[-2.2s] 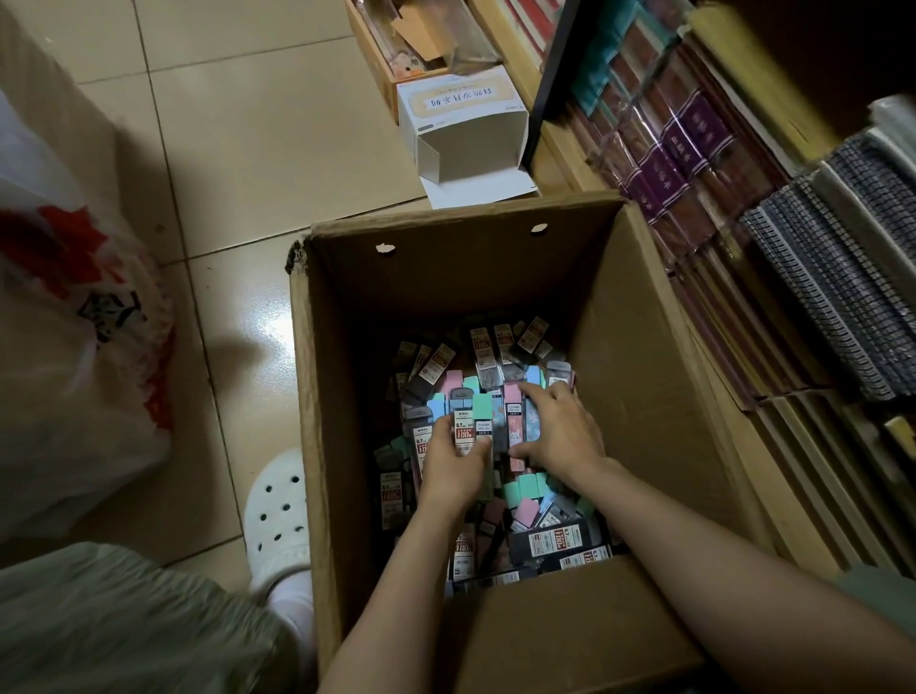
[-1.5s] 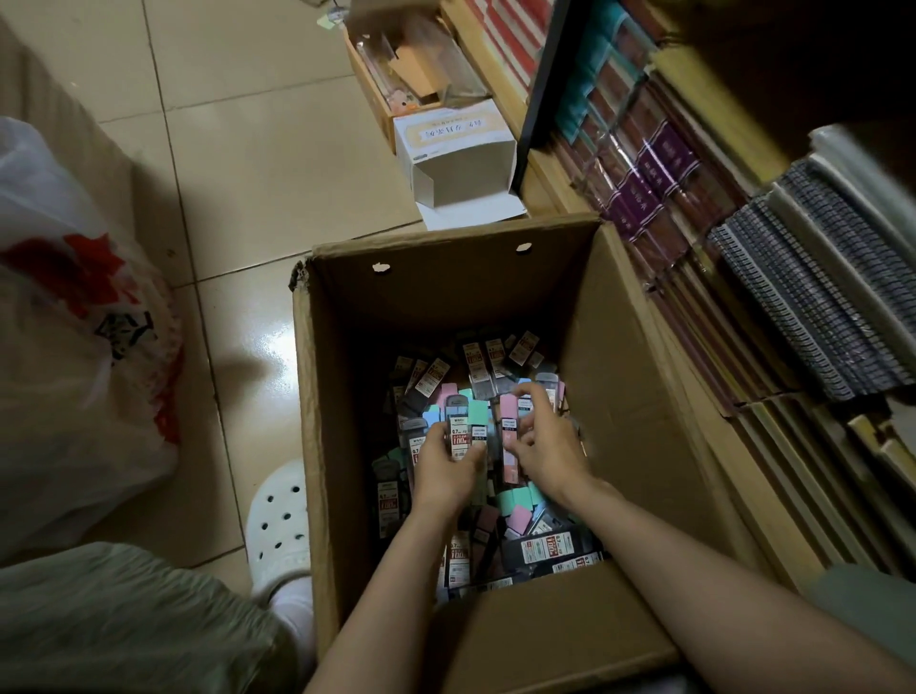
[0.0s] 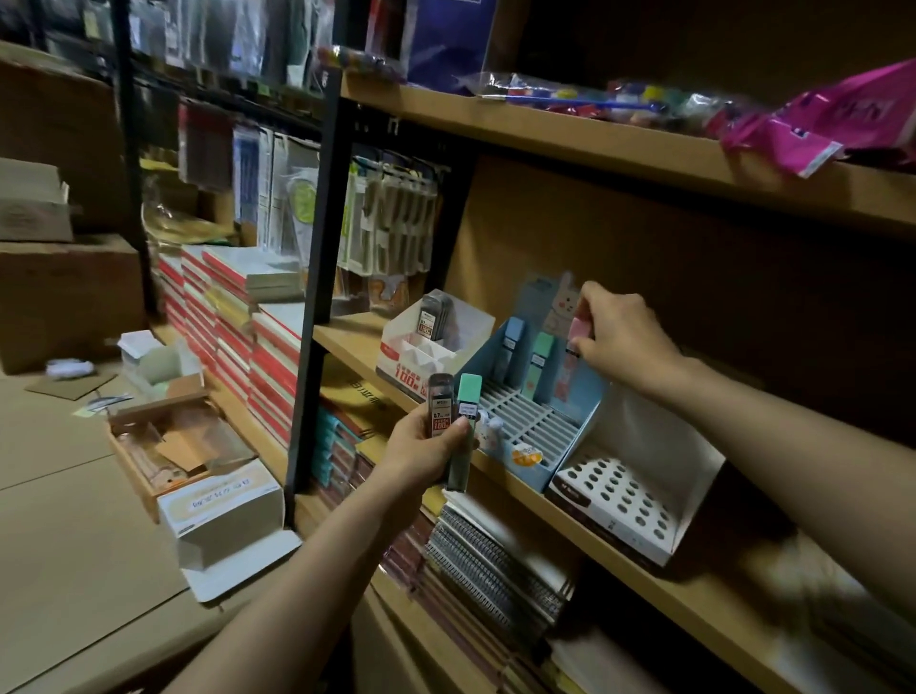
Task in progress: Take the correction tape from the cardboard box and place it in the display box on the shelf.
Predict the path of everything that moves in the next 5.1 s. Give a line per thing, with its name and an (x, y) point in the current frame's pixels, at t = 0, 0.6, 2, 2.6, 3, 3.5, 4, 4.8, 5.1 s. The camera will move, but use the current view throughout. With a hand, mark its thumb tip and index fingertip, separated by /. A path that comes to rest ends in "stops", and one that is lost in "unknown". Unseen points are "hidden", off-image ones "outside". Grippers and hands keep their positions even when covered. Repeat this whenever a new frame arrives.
pink-capped slim case: (571, 359) (572, 382) (569, 389) stops
green-capped slim case: (464, 429) (476, 430) (557, 353) (549, 373) stops
dark case with white label: (439, 411) (454, 413) (460, 405) (468, 410) (465, 415) (447, 402) (472, 294) (457, 332) (455, 329)
left hand: (464, 421)/(466, 407) (477, 421)/(479, 406) (461, 402)/(471, 393) (467, 409)/(479, 404) (464, 411)/(477, 407) (446, 400)/(462, 390) (428, 380)/(412, 340) (448, 371)/(433, 346) (450, 378)/(432, 337)
right hand: (573, 338)/(576, 319) (576, 366)/(579, 340) (560, 330)/(569, 310) (549, 352)/(559, 333) (568, 351)/(567, 344) (457, 362)/(458, 347) (480, 264)/(480, 252) (457, 310)/(459, 301) (457, 319)/(459, 294)

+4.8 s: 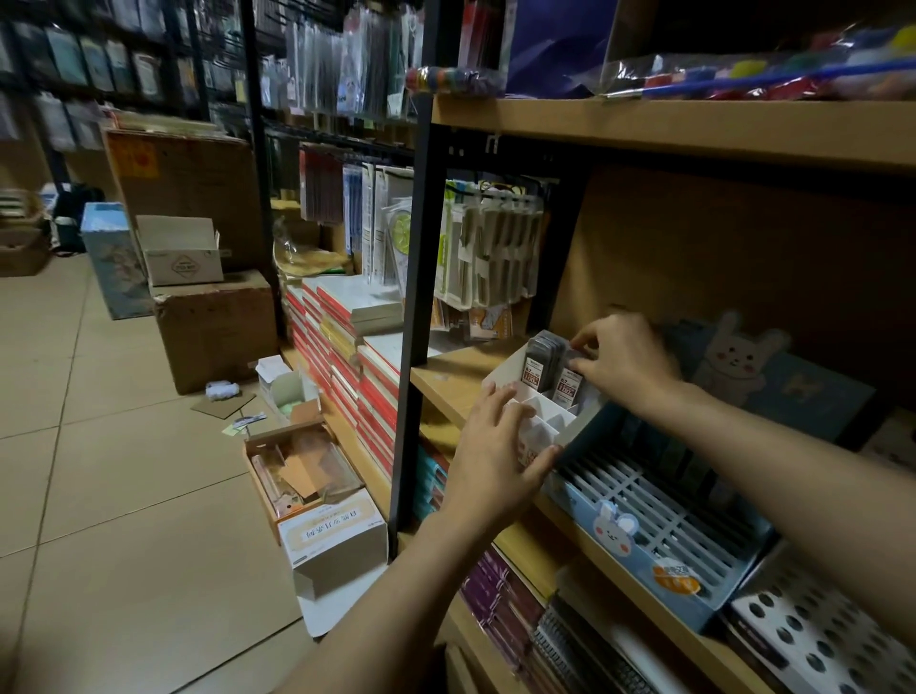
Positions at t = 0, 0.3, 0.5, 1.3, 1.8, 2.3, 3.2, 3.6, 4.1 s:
left hand: (559, 442)/(539, 406) (562, 459)/(539, 401) (503, 553)/(508, 530) outside outside outside outside outside outside
right hand: (569, 357)/(571, 345) (570, 373)/(572, 339) (555, 436)/(545, 411) outside outside outside outside outside outside

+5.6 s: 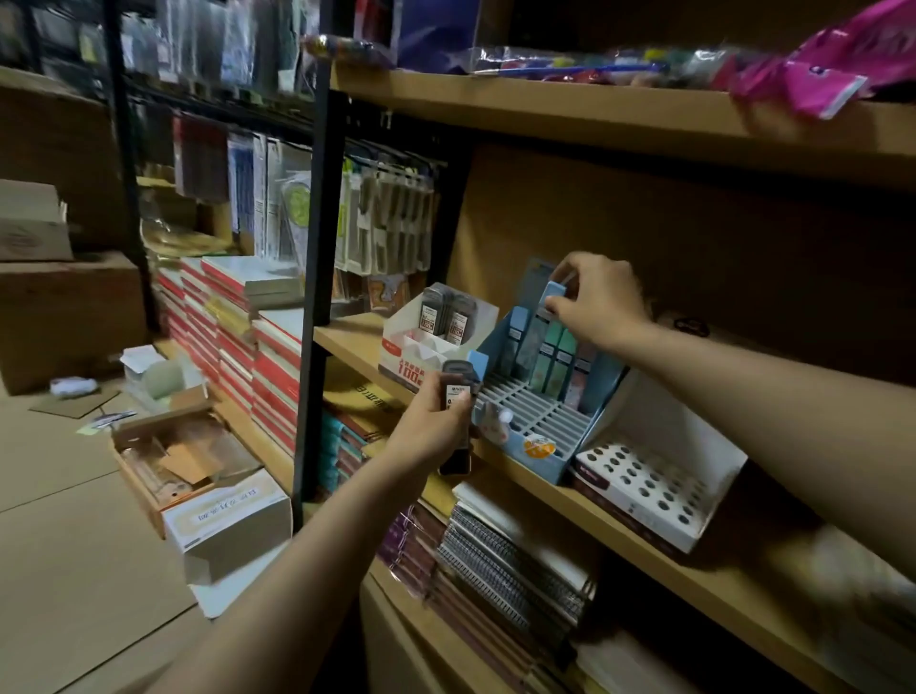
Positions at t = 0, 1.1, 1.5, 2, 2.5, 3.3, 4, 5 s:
blue-capped slim case: (538, 326) (525, 351) stops
blue-capped slim case: (475, 376) (472, 389) (470, 376) (498, 364) (523, 336) (508, 342) stops
dark case with white label: (457, 411) (456, 422) (450, 413) (465, 398) (456, 398) (450, 394) (483, 291) (457, 325)
left hand: (468, 388)/(472, 375) (467, 399)/(470, 391) (458, 390)/(471, 373) (474, 374)/(486, 360) (465, 390)/(457, 361) (451, 388)/(454, 367) (449, 385)/(429, 343) (452, 407)/(443, 341)
right hand: (544, 297)/(551, 282) (544, 326)/(545, 318) (489, 333)/(489, 336) (507, 345)/(508, 337) (526, 305)/(531, 295) (523, 314)/(517, 291) (497, 260)/(503, 246) (457, 298)/(461, 294)

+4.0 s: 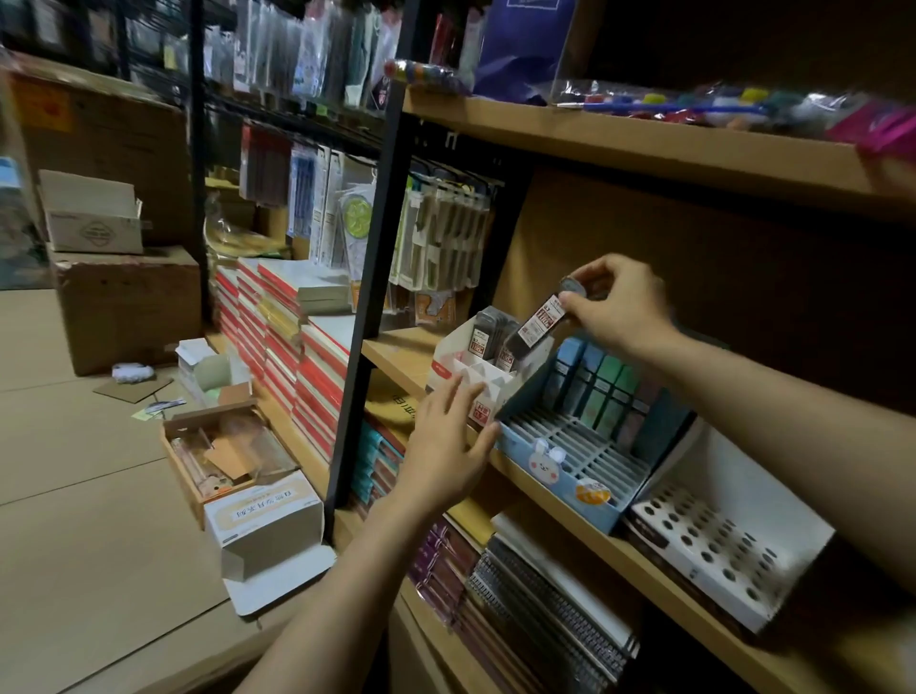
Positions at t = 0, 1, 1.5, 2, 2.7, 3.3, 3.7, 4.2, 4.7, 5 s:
dark case with white label: (541, 322) (507, 351) (511, 359) stops
dark case with white label: hidden hidden hidden outside outside outside outside outside (588, 632) (603, 488)
dark case with white label: hidden hidden hidden hidden outside outside outside outside (450, 629) (463, 527)
pink-capped slim case: hidden hidden hidden hidden hidden outside outside outside (484, 618) (505, 507)
left hand: (501, 419)/(483, 372) (501, 440)/(497, 371) (437, 577)/(442, 564) outside outside outside outside outside/(434, 657) (481, 629)/(492, 579) (501, 517)/(499, 464)
right hand: (561, 294)/(569, 280) (511, 325)/(515, 321) (475, 547)/(471, 530) outside outside outside outside (457, 646)/(461, 647) (566, 604)/(549, 613) (612, 511)/(604, 469)

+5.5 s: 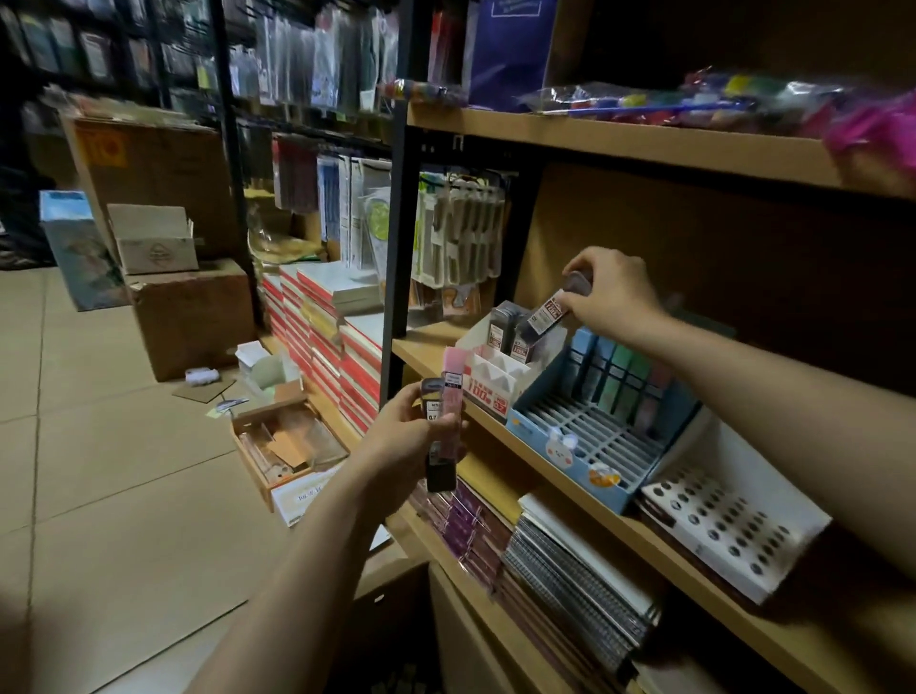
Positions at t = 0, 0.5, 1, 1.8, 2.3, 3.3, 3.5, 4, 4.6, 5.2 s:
dark case with white label: (550, 313) (524, 333) (515, 342) (516, 339) (516, 339) (516, 339) (516, 339) hidden hidden hidden
dark case with white label: (437, 434) (422, 448) (439, 442) (516, 441) (548, 463) (525, 430) (528, 363) (532, 322) (521, 342) (523, 352)
pink-capped slim case: (451, 402) (435, 417) (454, 408) (675, 379) (673, 405) stops
left hand: (455, 422)/(453, 385) (440, 434)/(437, 402) (455, 424)/(455, 396) (518, 411)/(536, 402) (552, 444)/(571, 428) (523, 411)/(538, 402) (500, 396)/(496, 376) (537, 383)/(496, 342) (521, 386)/(496, 349) (420, 643)/(417, 631)
right hand: (561, 293)/(564, 274) (524, 318)/(528, 301) (527, 321)/(519, 310) (670, 353)/(673, 342) (674, 381)/(685, 379) (532, 399)/(529, 374) (534, 335)/(540, 323) (543, 296)/(550, 296) (521, 332)/(528, 315) (454, 643)/(446, 644)

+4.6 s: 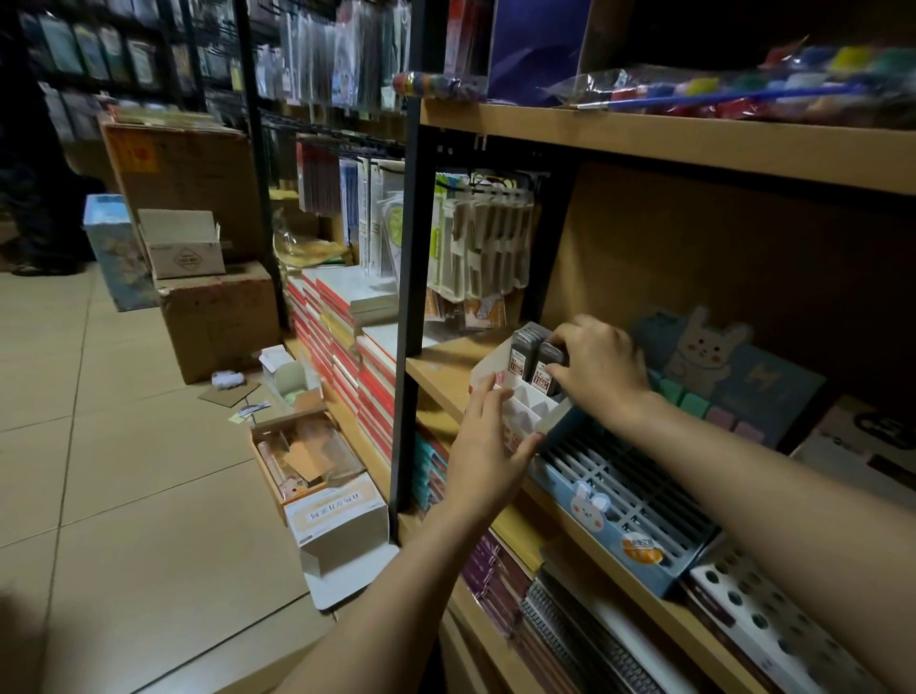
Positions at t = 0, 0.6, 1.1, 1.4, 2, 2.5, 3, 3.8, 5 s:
dark case with white label: (547, 371) (547, 391) hidden hidden hidden hidden hidden hidden hidden
left hand: (544, 428)/(516, 381) outside outside outside outside outside outside outside outside
right hand: (547, 361)/(555, 341) outside outside outside outside outside outside outside outside

